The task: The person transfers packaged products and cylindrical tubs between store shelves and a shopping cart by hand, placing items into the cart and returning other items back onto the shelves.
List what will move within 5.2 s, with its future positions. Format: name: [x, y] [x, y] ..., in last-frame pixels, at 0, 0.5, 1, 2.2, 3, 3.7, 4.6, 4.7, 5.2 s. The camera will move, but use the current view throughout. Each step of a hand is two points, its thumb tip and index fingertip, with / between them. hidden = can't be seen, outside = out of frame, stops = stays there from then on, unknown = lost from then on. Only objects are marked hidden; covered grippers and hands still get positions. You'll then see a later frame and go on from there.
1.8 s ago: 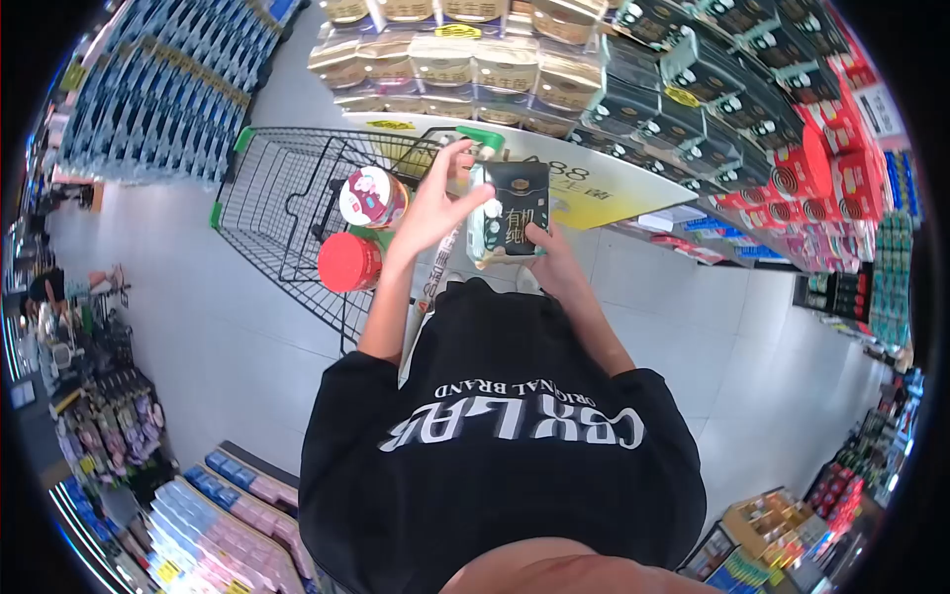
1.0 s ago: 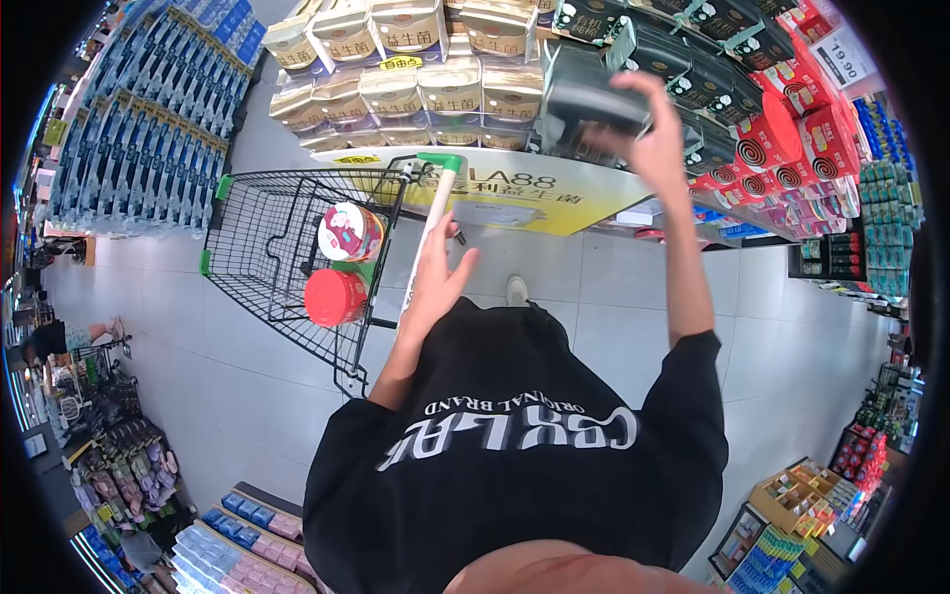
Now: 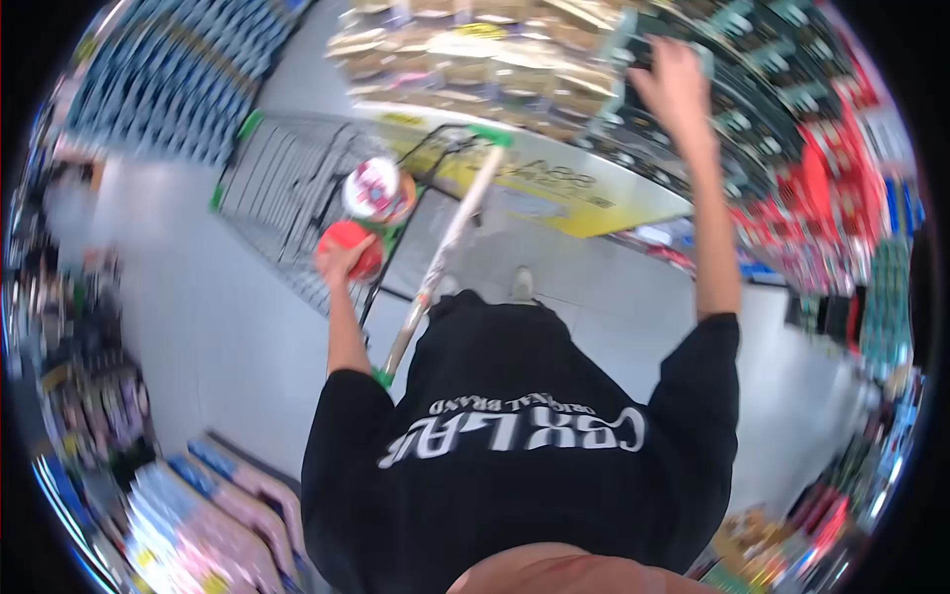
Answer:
dark green sanitary pad pack: [658, 62] [644, 45] stops
red mosquito coil tub: [350, 251] [342, 251] [483, 236] [820, 235] [835, 190] stops
shopping cart with green trim: [338, 215] [338, 215] [338, 215] [338, 215] [338, 213] [348, 224] [533, 333] [550, 341] [583, 355]
left hand: [372, 239]/[325, 237] [330, 252]/[312, 223] [414, 199]/[427, 170] [809, 275]/[815, 207] [435, 319]/[402, 309] [462, 264]/[442, 270] [672, 381]/[665, 387] [688, 386]/[681, 388] [680, 377]/[663, 378]
right hand: [639, 68]/[650, 41] [509, 261]/[511, 223] [533, 236]/[507, 220] [812, 291]/[837, 253] [624, 417]/[622, 416] [640, 265]/[633, 258] [745, 358]/[745, 350] [743, 347]/[744, 336] [708, 393]/[710, 386]

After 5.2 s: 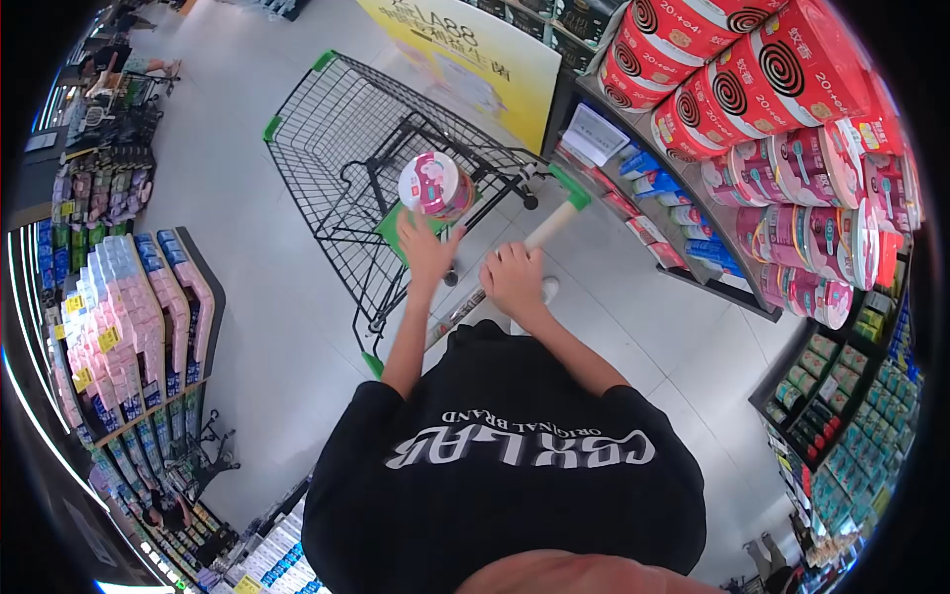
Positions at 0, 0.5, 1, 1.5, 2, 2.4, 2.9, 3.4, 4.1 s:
pink tub with white lid: [435, 187] [443, 189] [402, 279] [520, 290] [651, 354] [837, 412] [881, 340] [870, 317] [870, 317]
shopping cart with green trim: [398, 186] [390, 172] [385, 169] [385, 169] [385, 169] [385, 169] [385, 169] [389, 184] [349, 155]
left hand: [459, 231]/[419, 204] [445, 192]/[408, 154] [378, 234]/[393, 156] [480, 216]/[526, 225] [588, 274]/[603, 285] [795, 391]/[809, 331] [801, 336]/[819, 305] [463, 310]/[442, 303] [401, 267]/[389, 260]
right hand: [483, 269]/[494, 266] [486, 254]/[495, 253] [461, 222]/[455, 186] [594, 286]/[560, 263] [625, 347]/[644, 317] [775, 400]/[814, 372] [848, 335]/[871, 327] [667, 335]/[663, 318] [489, 195]/[469, 184]

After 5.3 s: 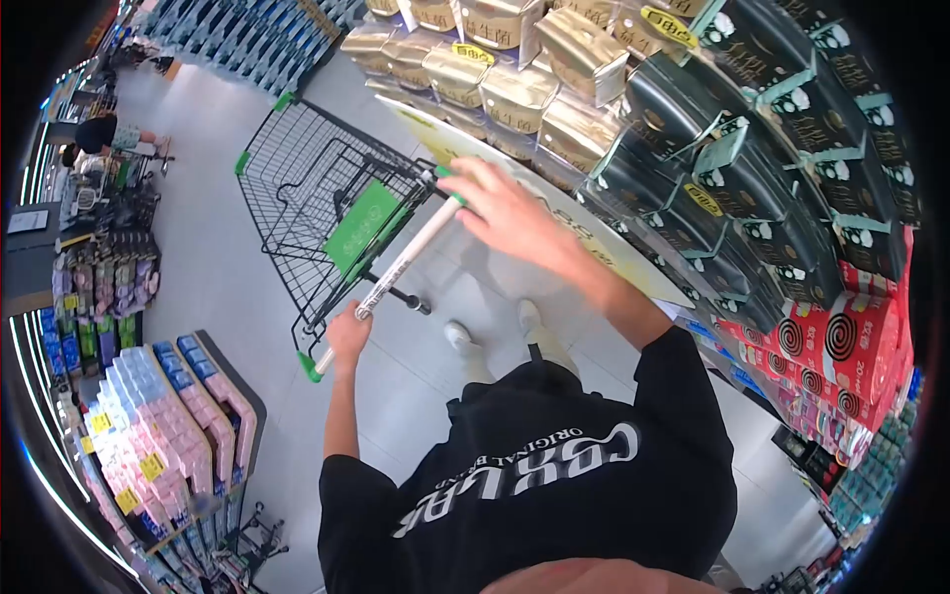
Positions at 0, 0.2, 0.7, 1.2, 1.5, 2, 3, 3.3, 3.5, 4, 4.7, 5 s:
dark green sanitary pad pack: [675, 104] [675, 104] [675, 104] [675, 104] [675, 104] [675, 104] [680, 103] [658, 90] [555, 218] [529, 257] [363, 205] [341, 202]
gold sanitary pad pack: [580, 55] [580, 55] [515, 44] [434, 249] [449, 293] [353, 175] stops
shopping cart with green trim: [334, 215] [328, 204] [290, 200] [284, 202] [284, 202] [284, 202] [317, 189] [324, 184] stops
left hand: [367, 314]/[360, 310] [355, 296]/[348, 293] [353, 288]/[341, 260] [433, 283]/[414, 229] [421, 304]/[400, 270] [336, 178]/[346, 183] [363, 267]/[353, 246] [403, 261]/[399, 227] [456, 284]/[480, 226] [484, 317]/[458, 250] [317, 239]/[301, 219] [313, 213]/[316, 219]
right hand: [466, 211]/[450, 186] [546, 82]/[539, 41] [498, 56]/outside [456, 247]/[467, 223] [496, 253]/[455, 245] [503, 326]/[506, 318] [646, 112]/[674, 65] [625, 105]/[681, 48] [510, 251]/[563, 182] [603, 284]/[572, 254] [418, 265]/[405, 258] [452, 285]/[445, 279]

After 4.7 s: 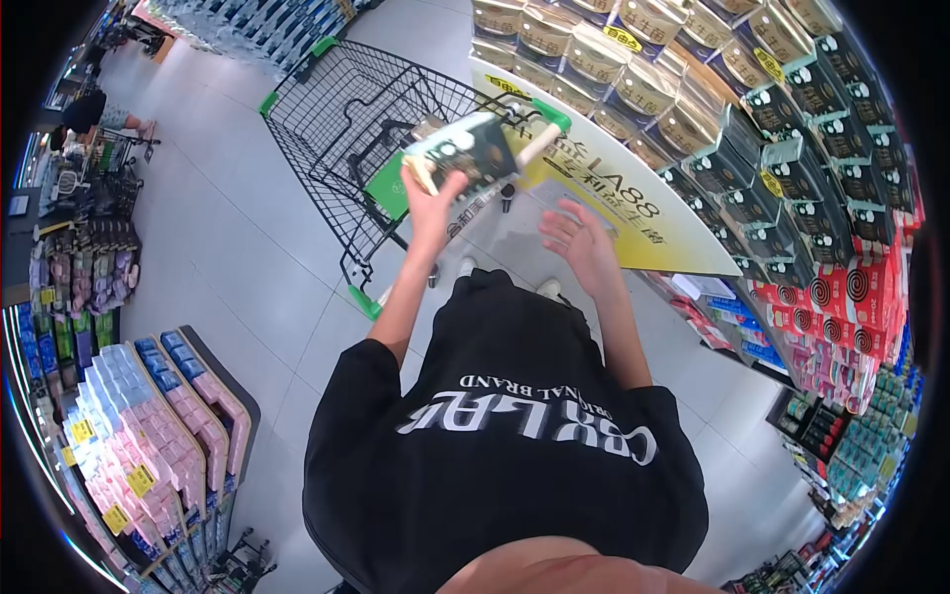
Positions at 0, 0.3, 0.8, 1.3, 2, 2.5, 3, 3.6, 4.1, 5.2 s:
dark green sanitary pad pack: [463, 157] [386, 167] [394, 172] [398, 168] [408, 158] [544, 256] stops
shopping cart with green trim: [378, 148] [378, 148] [378, 148] [378, 148] [378, 148] [383, 146] [387, 153] [429, 181] [484, 231] [532, 280]
left hand: [465, 171]/[425, 153] [379, 168]/[374, 178] [387, 173]/[373, 189] [406, 181]/[373, 183] [411, 178]/[383, 156] [424, 194]/[422, 199] [432, 209]/[428, 224] [481, 238]/[455, 236] [540, 300]/[521, 305] [868, 329]/[885, 266]
right hand: [584, 210]/[559, 204] [589, 237]/[572, 234] [563, 282]/[551, 281] [562, 287]/[550, 286] [578, 290]/[567, 289] [577, 304]/[571, 304] [544, 375]/[545, 376] [611, 433]/[610, 425] [638, 396]/[642, 383] [745, 353]/[747, 345]

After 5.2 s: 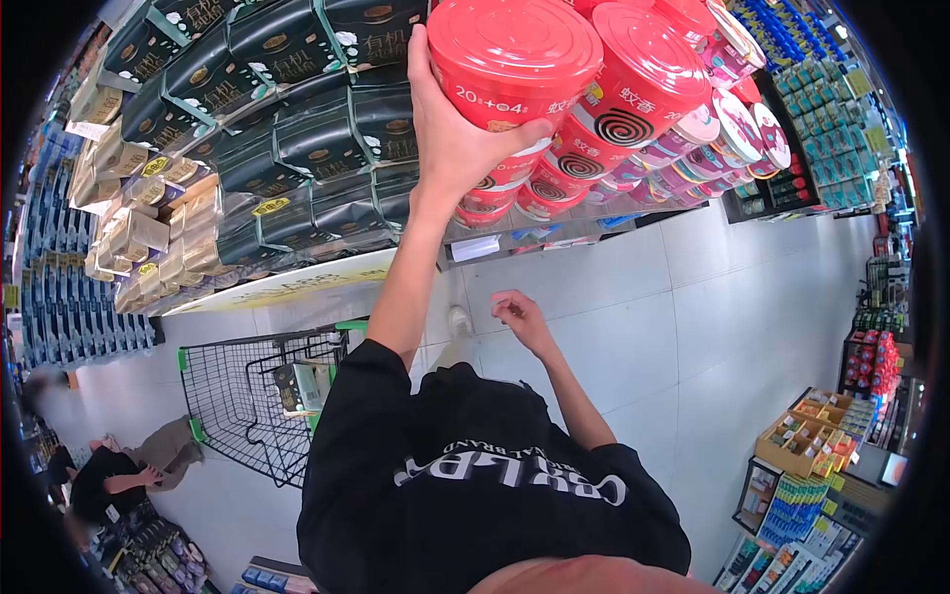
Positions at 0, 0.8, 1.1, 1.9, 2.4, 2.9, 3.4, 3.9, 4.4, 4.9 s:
red mosquito coil tub: [509, 71] [525, 311] [527, 382] [328, 428] [486, 408] stops
pink tub with white lid: [766, 140] [766, 140] [766, 140] [766, 140] [766, 140] [766, 140] [766, 140] [759, 136] [795, 192] [774, 258]
shopping cart with green trim: [264, 404] [264, 404] [264, 404] [264, 404] [264, 404] [323, 408] [428, 396] [472, 388] stops
left hand: [550, 129]/[422, 30] [563, 420]/[473, 374] [531, 466]/[482, 414] [308, 456]/[316, 447] [365, 428]/[345, 421] [393, 422]/[378, 426] [513, 329]/[494, 324] [564, 302]/[550, 298] [802, 232]/[771, 177] [780, 265]/[751, 239]
right hand: [498, 310]/[493, 299] [595, 307]/[546, 291] [566, 362]/[533, 351] [483, 401]/[484, 390] [534, 400]/[534, 398] [687, 407]/[683, 406] [789, 191]/[811, 161] [773, 168]/[769, 114] [820, 221]/[821, 179] [802, 267]/[787, 231]

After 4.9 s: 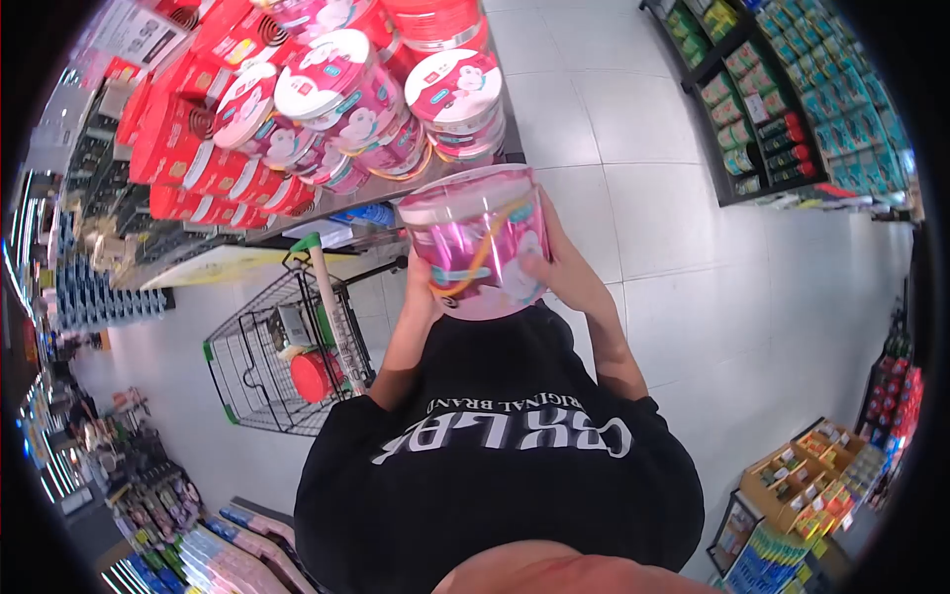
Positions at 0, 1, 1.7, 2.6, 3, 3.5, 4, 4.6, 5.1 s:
dark green sanitary pad pack: [291, 328] [291, 328] [291, 328] [291, 328] [291, 328] [194, 348] [226, 302] [193, 159] [224, 127]
pink tub with white lid: [478, 242] [294, 399] [139, 389] stops
shopping cart with green trim: [282, 356] [282, 356] [252, 383] [177, 366] [148, 367] [134, 361] [113, 388] [135, 383] [127, 375]
left hand: [426, 256]/[438, 213] [317, 411]/[298, 422] [288, 413]/[278, 421] [202, 408]/[210, 412] [170, 376]/[165, 372] [160, 352]/[152, 351] [138, 387]/[125, 373] [168, 378]/[169, 375] [164, 381]/[170, 380]
right hand: [517, 259]/[529, 185] [323, 399]/[293, 374] [279, 347]/[287, 339] [184, 364]/[188, 360] [167, 368]/[169, 363] [158, 369]/[156, 364] [148, 336]/[145, 338] [95, 307]/[91, 288] [119, 248]/[104, 239]

